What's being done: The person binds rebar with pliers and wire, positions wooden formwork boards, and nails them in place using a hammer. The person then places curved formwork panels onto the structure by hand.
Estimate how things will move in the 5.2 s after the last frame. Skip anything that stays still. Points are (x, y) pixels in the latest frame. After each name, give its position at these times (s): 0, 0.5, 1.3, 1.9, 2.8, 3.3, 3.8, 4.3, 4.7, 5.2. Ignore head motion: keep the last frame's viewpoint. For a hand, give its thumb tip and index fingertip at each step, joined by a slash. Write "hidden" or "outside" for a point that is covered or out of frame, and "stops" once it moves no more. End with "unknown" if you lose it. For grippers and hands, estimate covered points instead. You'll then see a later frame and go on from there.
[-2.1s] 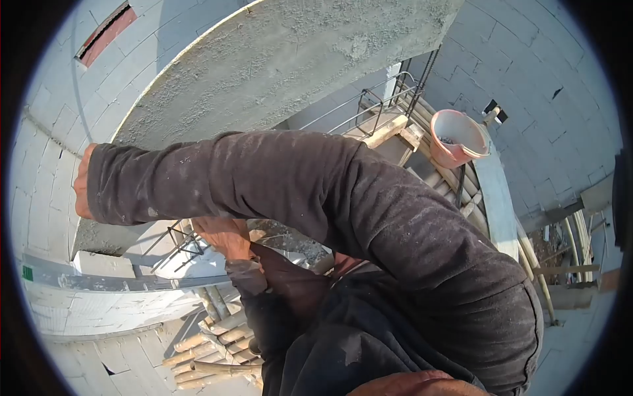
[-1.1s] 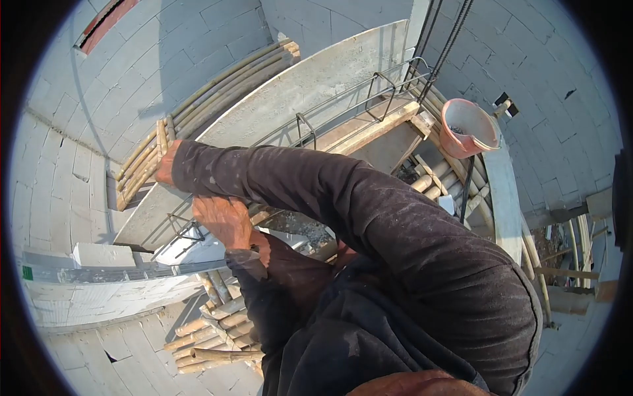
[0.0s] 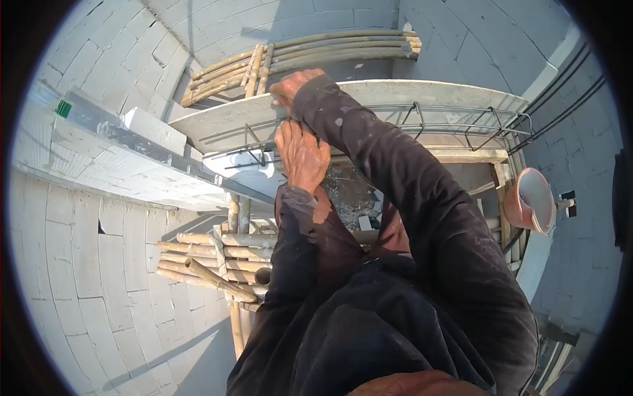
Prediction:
long cement-stained formwork board: (361, 99) (321, 93) (375, 103) (417, 100) (384, 110) (402, 106) (400, 102) (399, 97) (399, 96) (403, 101)
left hand: (322, 137)/(310, 119) (323, 138)/(300, 119) (282, 98)/(259, 100) (293, 102)/(263, 98) (332, 102)/(307, 93) (335, 101)/(310, 97) (332, 98)/(312, 96) (333, 98)/(310, 99) (330, 98)/(309, 97) (335, 98)/(311, 97)
right hand: (281, 101)/(282, 93) (273, 101)/(274, 86) (284, 103)/(287, 93) (363, 94)/(374, 92) (399, 92)/(408, 85) (463, 158)/(454, 148) (471, 163)/(461, 142) (468, 154)/(462, 138) (467, 157)/(463, 139) (464, 149)/(458, 135)

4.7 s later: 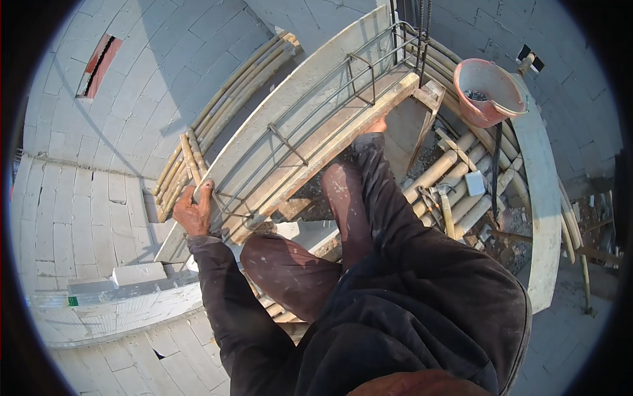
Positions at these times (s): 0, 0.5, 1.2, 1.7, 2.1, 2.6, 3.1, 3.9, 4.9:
long cement-stained formwork board: (262, 125) (262, 130) (243, 152) (225, 170) (219, 174) (252, 140) (273, 115) (272, 117) (258, 117)
left hand: (208, 180)/(198, 189) (208, 180)/(197, 190) (211, 185)/(195, 185) (207, 183)/(193, 184) (206, 184)/(193, 186) (216, 183)/(193, 188) (214, 179)/(197, 186) (213, 179)/(202, 189) (191, 172)/(181, 182)
right hand: (386, 107)/(371, 94) (377, 103)/(364, 94) (381, 105)/(366, 99) (369, 96)/(359, 95) (377, 94)/(367, 93) (376, 102)/(367, 97) (394, 99)/(382, 88) (399, 92)/(383, 82) (388, 100)/(373, 102)

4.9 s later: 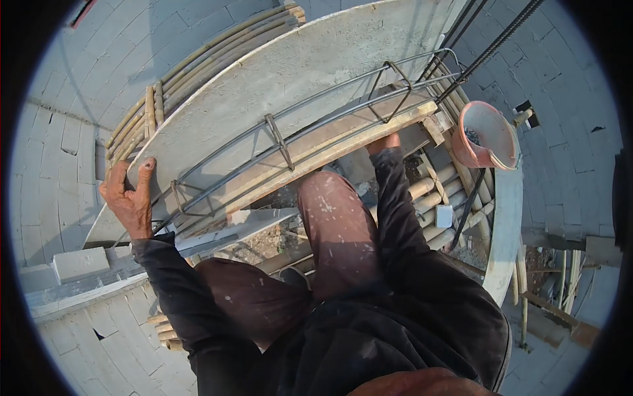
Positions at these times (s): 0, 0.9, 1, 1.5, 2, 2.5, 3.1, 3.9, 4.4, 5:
long cement-stained formwork board: (252, 99) (242, 118) (242, 118) (231, 129) (233, 130) (207, 134) (223, 144) (263, 114) (269, 99) (282, 99)
left hand: (150, 156)/(136, 166) (171, 154)/(150, 155) (174, 155)/(154, 155) (173, 159)/(150, 154) (195, 181)/(158, 158) (192, 180)/(155, 162) (190, 177)/(156, 165) (191, 171)/(157, 168) (194, 173)/(162, 165) (181, 163)/(160, 166)
right hand: (392, 117)/(374, 113) (369, 50)/(369, 24) (364, 52)/(353, 27) (347, 54)/(362, 46) (356, 54)/(364, 40) (366, 48)/(370, 32) (399, 103)/(400, 94) (385, 178)/(391, 178) (409, 167)/(420, 144) (368, 46)/(373, 43)

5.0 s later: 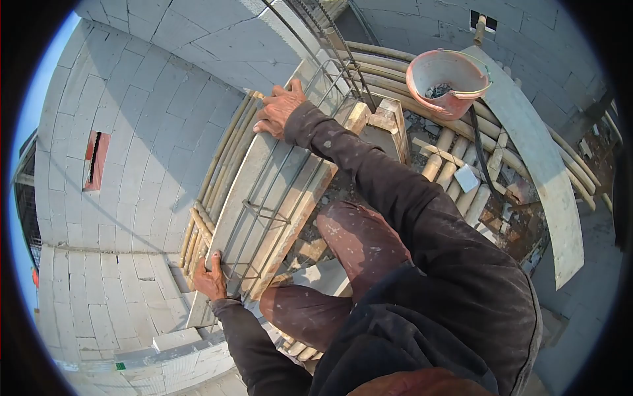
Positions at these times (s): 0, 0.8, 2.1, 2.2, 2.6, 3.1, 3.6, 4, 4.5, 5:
pink plastic bucket of nails: (446, 84) (446, 84) (445, 114) (448, 133) (448, 152) (442, 154) stops
right hand: (257, 126)/(265, 117) (263, 129)/(264, 115) (463, 129)/(462, 126) (469, 152)/(465, 152) (465, 177)/(461, 167) (456, 153)/(457, 148) (458, 168)/(459, 165) (458, 161)/(457, 159) (461, 167)/(458, 163) (453, 160)/(454, 162)

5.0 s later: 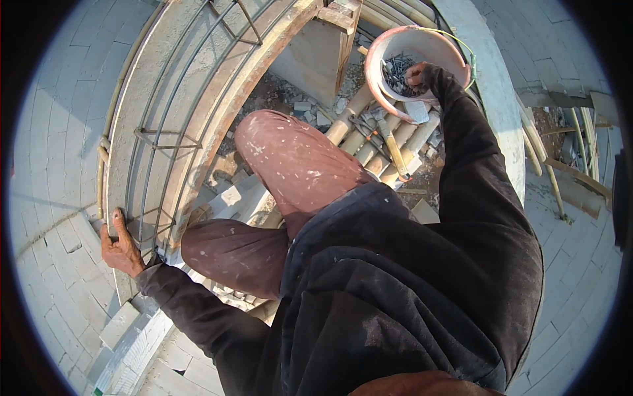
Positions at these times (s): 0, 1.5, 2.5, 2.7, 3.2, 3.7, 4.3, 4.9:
long cement-stained formwork board: (133, 104) (128, 175) (117, 223) (119, 229) (120, 228) (120, 237) (111, 234) (100, 239)
claw hammer with wooden handle: (392, 146) (370, 139) (75, 248) (79, 249) (81, 234) (74, 189) (110, 164) (117, 143)
small bunch of steel nails: (408, 78) hidden hidden (102, 230) (101, 223) (96, 239) (96, 230) (90, 231)
left hand: (116, 208)/(105, 220) (119, 215)/(109, 221) (101, 239)/(94, 231) (103, 237)/(98, 234) (103, 237)/(103, 234) (103, 242)/(102, 242) (106, 241)/(104, 235) (95, 237)/(93, 235)
right hand: (409, 79)/(409, 81) (376, 145)/(379, 147) (96, 218)/(90, 218) (100, 221)/(94, 221) (97, 214)/(91, 209) (89, 170)/(61, 162) (131, 162)/(124, 131) (138, 155)/(139, 112)

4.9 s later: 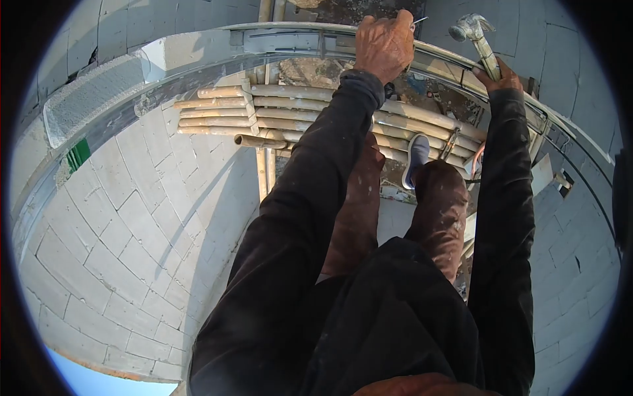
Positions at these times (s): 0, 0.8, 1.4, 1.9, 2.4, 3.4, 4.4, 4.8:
long cement-stained formwork board: (430, 53) (417, 47) (382, 36) (370, 30) (376, 28) (341, 36) (347, 46) (347, 46)
claw hammer with wooden handle: (485, 51) (494, 34) (372, 9) (361, 17) (358, 18) (352, 20) (342, 18) (340, 13)
small bunch of steel nails: (418, 21) (416, 17) (417, 22) (415, 21) outside outside hidden hidden
left hand: (422, 36)/(409, 20) (410, 25)/(403, 22) (405, 31)/(403, 28) (402, 31)/(401, 27) (401, 31)/(399, 31) outside (288, 24)/(289, 23) (290, 25)/(284, 25)
right hand: (472, 67)/(492, 55) (497, 62)/(494, 52) (375, 19)/(379, 22) (360, 26)/(365, 33) (358, 30)/(358, 34) (355, 33)/(358, 33) (356, 28)/(358, 30) (355, 25)/(361, 20)

